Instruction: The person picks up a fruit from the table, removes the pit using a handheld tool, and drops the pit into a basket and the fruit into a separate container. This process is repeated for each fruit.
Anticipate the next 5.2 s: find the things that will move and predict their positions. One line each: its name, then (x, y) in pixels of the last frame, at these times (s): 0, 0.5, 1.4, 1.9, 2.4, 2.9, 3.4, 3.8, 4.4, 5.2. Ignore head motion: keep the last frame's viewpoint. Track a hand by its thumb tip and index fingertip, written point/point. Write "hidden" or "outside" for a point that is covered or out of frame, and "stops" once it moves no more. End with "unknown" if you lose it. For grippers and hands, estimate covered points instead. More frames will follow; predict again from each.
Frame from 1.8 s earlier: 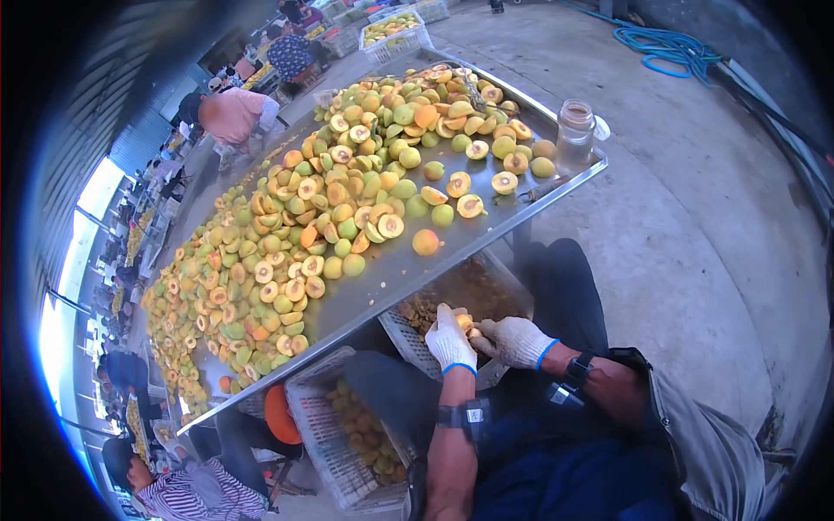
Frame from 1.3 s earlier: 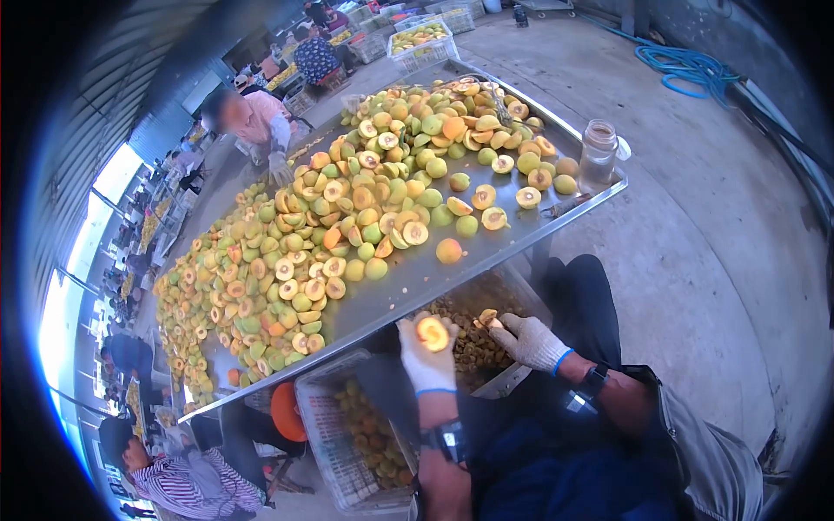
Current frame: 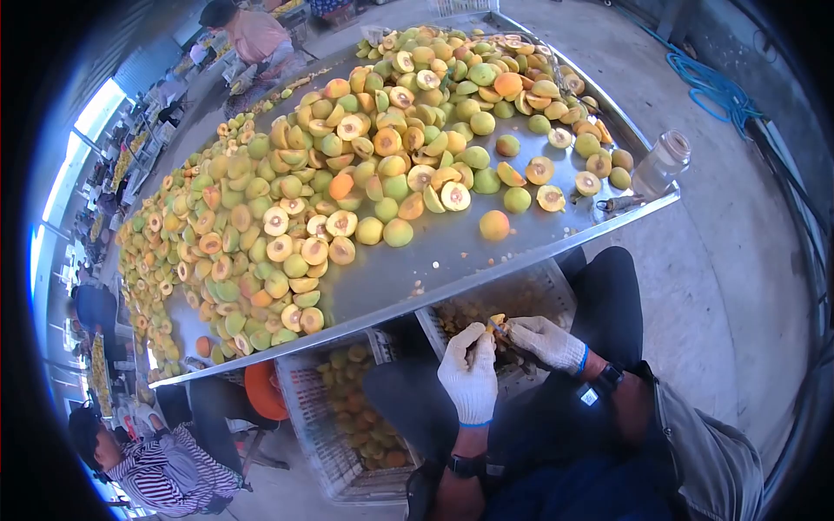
small metal pitting knife: (503, 328) (500, 338) (545, 319) (545, 316) (540, 309) (533, 315) (551, 302) (558, 309) (553, 309) (547, 330)
red-blushed peach half: (494, 225) (494, 225) (494, 225) (494, 225) (494, 225) (499, 221) (504, 258) (519, 303) (529, 313) (526, 324)
left hand: (488, 339)/(482, 330) (481, 343)/(481, 337) (533, 323)/(532, 317) (529, 314)/(525, 302) (525, 314)/(519, 299) (510, 221)/(489, 204) (478, 240)/(507, 237) (491, 286)/(526, 277) (503, 302)/(526, 290) (510, 314)/(522, 298)
right hand: (508, 329)/(505, 349) (505, 334)/(502, 352) (559, 320)/(544, 328) (551, 319)/(539, 338) (553, 310)/(544, 339) (539, 319)/(539, 340) (557, 310)/(547, 324) (565, 323)/(565, 327) (557, 324)/(549, 325) (551, 349)/(558, 344)

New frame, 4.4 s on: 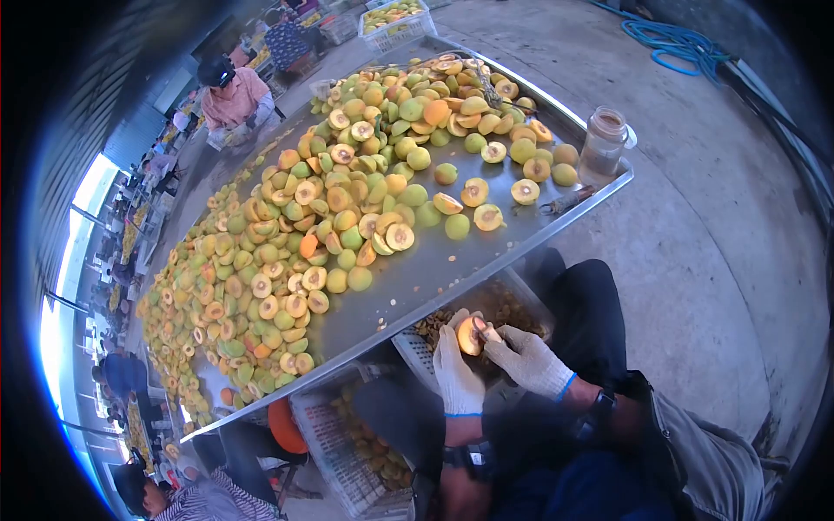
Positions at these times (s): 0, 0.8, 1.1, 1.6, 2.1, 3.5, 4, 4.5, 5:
small metal pitting knife: (486, 330) (483, 350) (483, 352) (485, 356) (488, 360) (493, 372) (493, 378) (492, 366) (495, 331)
red-blushed peach half: (470, 335) (465, 346) (466, 348) (469, 350) (473, 349) (484, 359) (488, 360) (473, 346) (454, 349)
left hand: (436, 331)/(462, 315) (440, 341)/(456, 324) (440, 337)/(460, 324) (432, 339)/(458, 329) (436, 334)/(467, 326) (462, 333)/(498, 352) (477, 334)/(506, 358) (445, 326)/(473, 325) (422, 337)/(444, 328)
right hand: (488, 345)/(489, 344) (485, 368)/(500, 362) (486, 370)/(502, 362) (484, 370)/(496, 352) (487, 371)/(494, 359) (491, 380)/(511, 399) (498, 381)/(512, 399) (503, 363)/(509, 389) (497, 337)/(499, 361)

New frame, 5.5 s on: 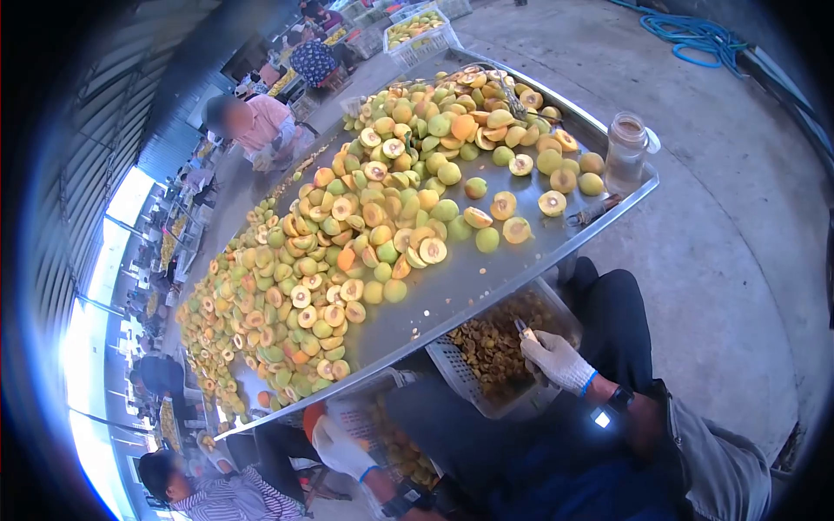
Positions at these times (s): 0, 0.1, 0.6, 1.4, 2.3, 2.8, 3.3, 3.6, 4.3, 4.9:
small metal pitting knife: (525, 331) (520, 333) (523, 345) (497, 361) (502, 368) (504, 371) (507, 373) (509, 373) (507, 381) (507, 391)
yellow-green peach half: (395, 290) (395, 290) (395, 285) (473, 355) (487, 364) (491, 364) (491, 365) (495, 363) (495, 366) (507, 375)
left hand: (327, 417)/(328, 414) (337, 388)/(333, 382) (405, 286)/(387, 280) (442, 346)/(470, 333) (458, 353)/(480, 342) (464, 354)/(484, 343) (474, 355)/(493, 350) (476, 353)/(495, 350) (472, 349)/(504, 352) (495, 366)/(518, 370)
right hand: (523, 342)/(529, 358) (519, 346)/(526, 361) (518, 352)/(526, 363) (502, 375)/(512, 373) (500, 376)/(508, 357) (504, 382)/(505, 370) (504, 383)/(505, 375) (505, 384)/(507, 385) (505, 388)/(523, 414) (507, 395)/(523, 412)

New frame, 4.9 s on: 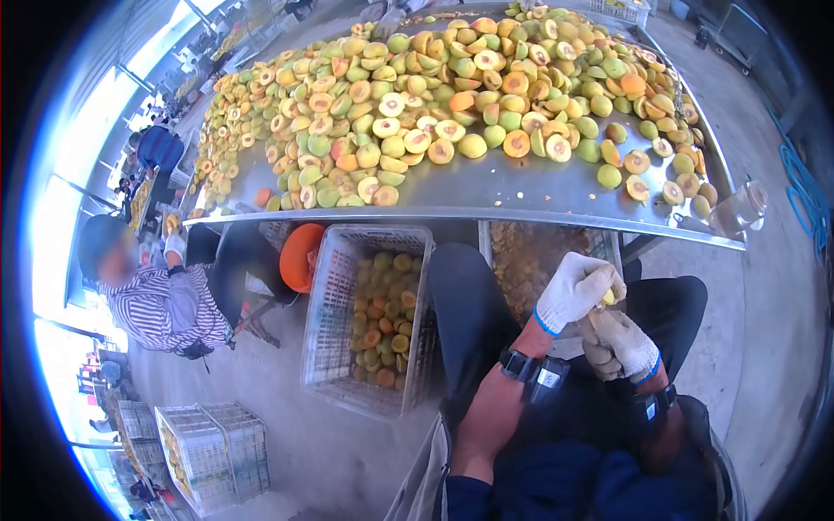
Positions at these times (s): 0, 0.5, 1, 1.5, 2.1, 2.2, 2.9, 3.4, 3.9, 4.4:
small metal pitting knife: (599, 310) (585, 305) (571, 301) (589, 276) (617, 268) (620, 273) (583, 271) (651, 269) (667, 267) (646, 246)
yellow-green peach half: (607, 294) (594, 299) (569, 276) (414, 277) hidden hidden hidden hidden hidden hidden
yellow peach half with pit: (637, 188) (637, 188) (637, 188) (637, 188) (637, 188) (637, 188) (637, 188) (637, 188) (646, 209) (623, 240)
left hand: (613, 276)/(617, 296) (601, 274)/(609, 299) (548, 243)/(579, 261) (385, 264)/(416, 258) (396, 351)/(396, 341) (451, 359)/(455, 349) (545, 240)/(551, 242) (649, 184)/(634, 181) (651, 207)/(636, 192) (631, 235)/(630, 233)
right hand: (600, 313)/(598, 340) (592, 310)/(594, 339) (580, 305)/(584, 333) (593, 283)/(583, 302) (618, 271)/(598, 292) (618, 276)/(597, 297) (579, 286)/(591, 285) (645, 273)/(634, 279) (659, 270)/(650, 272) (634, 257)/(638, 237)

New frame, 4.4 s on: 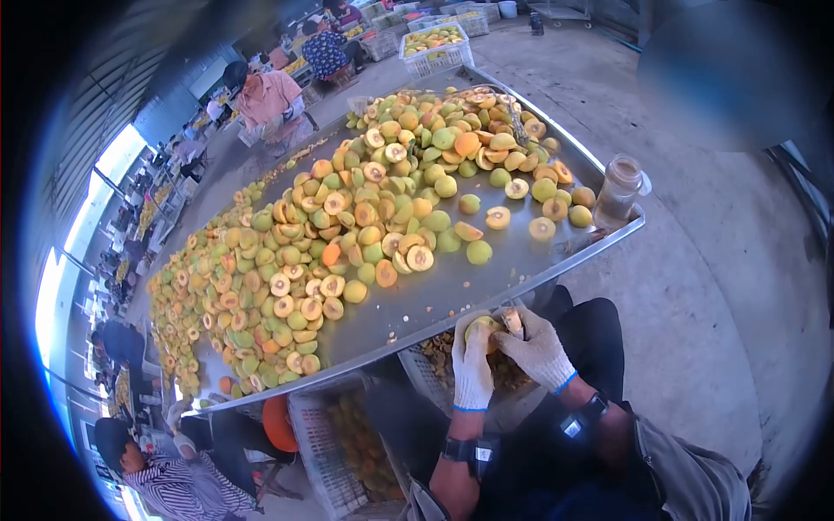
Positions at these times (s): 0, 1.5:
small metal pitting knife: (511, 320) (478, 376)
yellow peach half with pit: (482, 332) (466, 372)
left hand: (484, 327)/(490, 319) (440, 360)/(461, 348)
right hand: (502, 338)/(500, 317) (476, 388)/(480, 373)

